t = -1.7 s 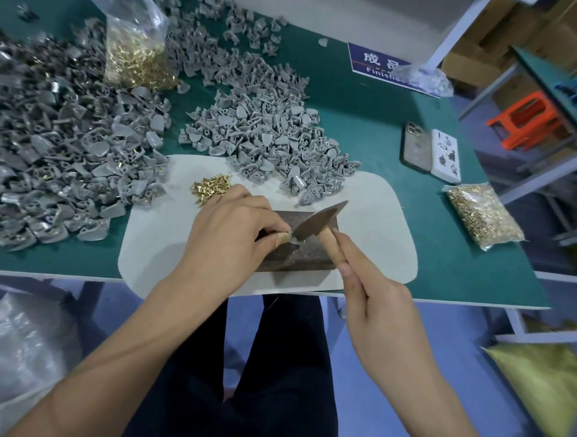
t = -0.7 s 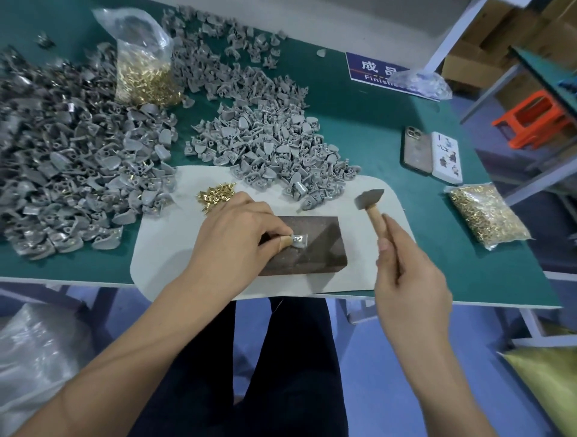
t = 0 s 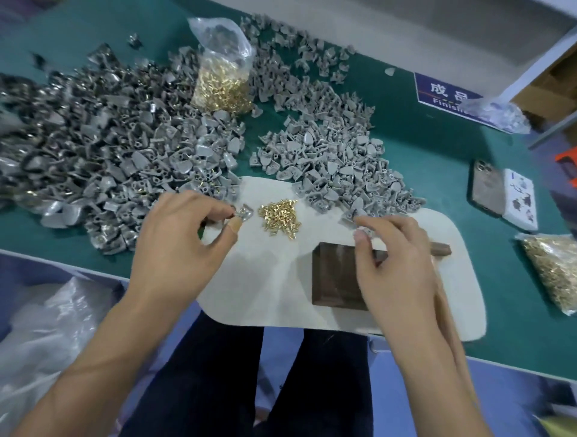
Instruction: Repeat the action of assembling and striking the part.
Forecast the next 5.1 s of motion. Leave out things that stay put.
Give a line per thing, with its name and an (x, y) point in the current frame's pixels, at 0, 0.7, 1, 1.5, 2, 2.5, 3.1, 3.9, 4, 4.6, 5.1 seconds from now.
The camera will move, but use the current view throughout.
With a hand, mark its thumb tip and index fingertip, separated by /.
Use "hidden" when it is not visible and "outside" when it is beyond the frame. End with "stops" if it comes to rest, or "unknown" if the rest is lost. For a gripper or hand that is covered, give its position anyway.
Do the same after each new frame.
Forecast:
gray plastic part: (244, 213) (214, 211) hidden hidden hidden hidden hidden hidden hidden hidden hidden
gray plastic part: hidden hidden hidden hidden (379, 228) (374, 223) (359, 272) (350, 271) stops
small brass rivet: hidden hidden hidden (402, 221) hidden hidden hidden (352, 269) stops
left hand: (235, 221)/(232, 220) (199, 211)/(193, 196) (218, 215)/(217, 205) (366, 223)/(363, 218) (375, 231)/(378, 217) (380, 230)/(395, 234) (359, 285)/(384, 263) (350, 276)/(351, 268) (350, 276)/(350, 270) (340, 274)/(344, 268) (350, 275)/(348, 271)
right hand: (363, 234)/(357, 219) (267, 218)/(264, 220) (265, 215)/(274, 217) (412, 223)/(408, 217) (426, 244)/(424, 240) (421, 253)/(419, 251) (394, 278)/(395, 273) (357, 270)/(353, 273) (358, 271)/(353, 277) (354, 262)/(347, 270) (358, 269)/(350, 273)

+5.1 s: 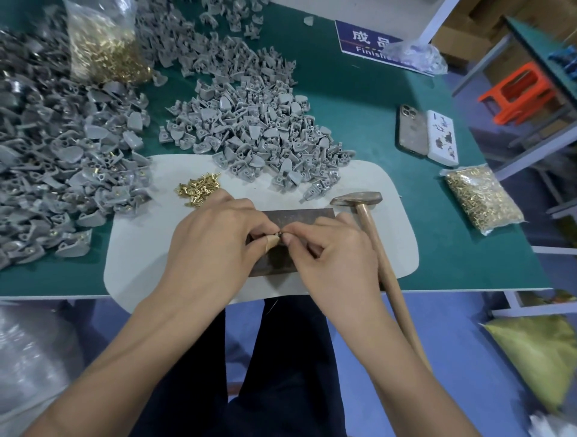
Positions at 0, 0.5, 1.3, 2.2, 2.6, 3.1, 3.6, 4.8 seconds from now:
wooden-handled hammer: (377, 248) (369, 218) (372, 219) (333, 239) (353, 221) (321, 243) (357, 216) (400, 253)
gray plastic part: (279, 236) (292, 237) (292, 238) (285, 237) (290, 238) (283, 239) (288, 242) (145, 196)
left hand: (281, 240)/(277, 237) (285, 239)/(279, 239) (281, 238)/(279, 240) (281, 240)/(278, 235) (284, 238)/(281, 233) (282, 237)/(278, 235) (281, 237)/(279, 234) (129, 209)/(123, 204)
right hand: (288, 233)/(280, 237) (363, 230)/(382, 230) (379, 235)/(359, 209) (345, 258)/(329, 229) (366, 247)/(353, 211) (338, 262)/(323, 229) (363, 246)/(349, 210) (228, 189)/(220, 183)

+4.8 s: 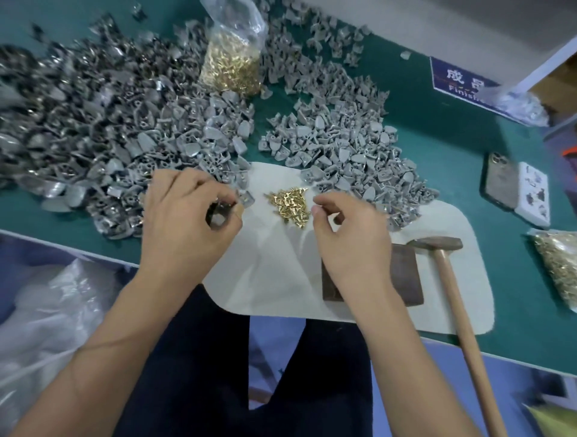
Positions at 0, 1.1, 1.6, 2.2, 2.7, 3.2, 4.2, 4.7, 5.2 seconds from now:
wooden-handled hammer: (453, 297) (453, 297) (453, 297) (453, 297) (453, 297) (453, 297) (451, 262) (457, 277) (434, 275)
left hand: (230, 207)/(227, 201) (329, 201)/(335, 193) (379, 221)/(383, 217) (372, 279)/(392, 254) (370, 277)/(378, 272) (368, 277)/(377, 274) (373, 272)/(377, 273) stops
right hand: (319, 207)/(312, 199) (391, 212)/(390, 208) (425, 245)/(436, 230) (404, 274)/(407, 266) (390, 276)/(380, 276) (390, 277)/(380, 280) (457, 280)/(455, 279) (484, 306)/(454, 295) (471, 298)/(441, 292)

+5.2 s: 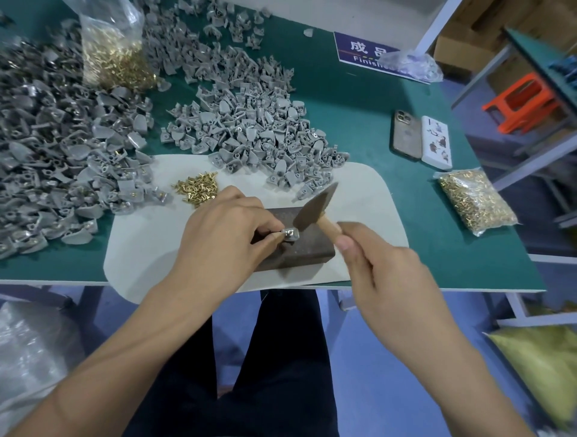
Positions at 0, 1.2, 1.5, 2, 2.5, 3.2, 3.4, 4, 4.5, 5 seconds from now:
wooden-handled hammer: (325, 223) (372, 249) stops
gray plastic part: (291, 234) (287, 226) (219, 224) (157, 205) hidden hidden hidden hidden hidden hidden
gray plastic part: hidden hidden hidden hidden hidden hidden hidden hidden (253, 167) (268, 199)
left hand: (282, 236)/(281, 236) (276, 229)/(275, 228) (208, 230)/(207, 226) (168, 219)/(154, 188) (133, 171)/(122, 165) (180, 177)/(176, 177) (178, 177)/(177, 180) (246, 179)/(253, 186) (249, 164)/(251, 157) (296, 234)/(310, 218)
right hand: (346, 234)/(335, 238) (308, 225)/(310, 211) (226, 225)/(224, 212) (201, 206)/(195, 204) (200, 208)/(194, 206) (204, 206)/(196, 206) (205, 204)/(198, 201) (263, 187)/(260, 185) (273, 192)/(270, 190) (318, 207)/(316, 206)

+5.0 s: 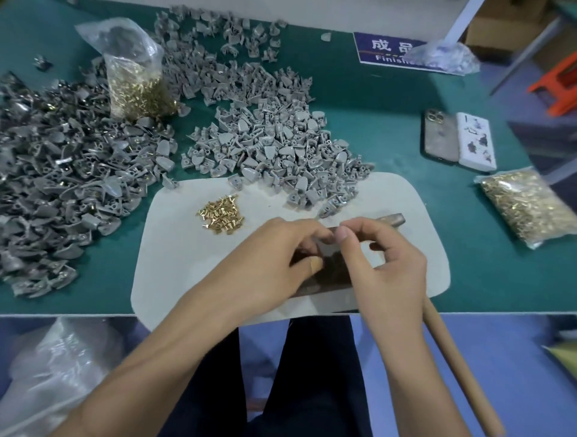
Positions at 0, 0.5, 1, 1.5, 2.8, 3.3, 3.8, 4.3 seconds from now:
wooden-handled hammer: (431, 315) (431, 315) (431, 315) (431, 315) (431, 315) (396, 238) (346, 260) (374, 238)
gray plastic part: (289, 222) (310, 268) (308, 266) (309, 266) (313, 263) stops
left hand: (320, 261)/(334, 243) (318, 281)/(312, 261) (304, 269)/(310, 262) (306, 269)/(309, 259) (305, 265)/(308, 261) (307, 267)/(306, 265) (306, 262)/(306, 256) (302, 263)/(306, 260)
right hand: (342, 232)/(340, 232) (323, 256)/(319, 253) (314, 263)/(308, 268) (314, 266)/(307, 271) (366, 236)/(364, 232) (409, 250)/(386, 259) (362, 273)/(344, 270) (384, 262)/(359, 252)

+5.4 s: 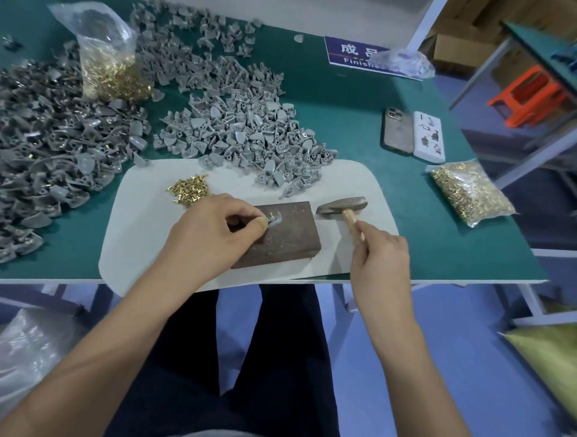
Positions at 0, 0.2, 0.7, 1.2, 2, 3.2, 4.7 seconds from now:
wooden-handled hammer: (351, 219) (346, 212) (365, 248) (365, 248) (365, 248) (365, 248) (356, 209)
gray plastic part: (273, 219) (272, 218) (145, 185) (107, 185) (112, 185) stops
left hand: (265, 219)/(266, 224) (262, 220)/(263, 225) (134, 189)/(133, 191) (105, 187)/(96, 175) (216, 157)/(208, 151) (264, 234)/(269, 229) (263, 235)/(265, 232)
right hand: (369, 244)/(358, 223) (335, 228)/(334, 225) (185, 184)/(198, 195) (160, 174)/(170, 181) (264, 179)/(258, 164) (278, 230)/(273, 228) (364, 220)/(366, 229)

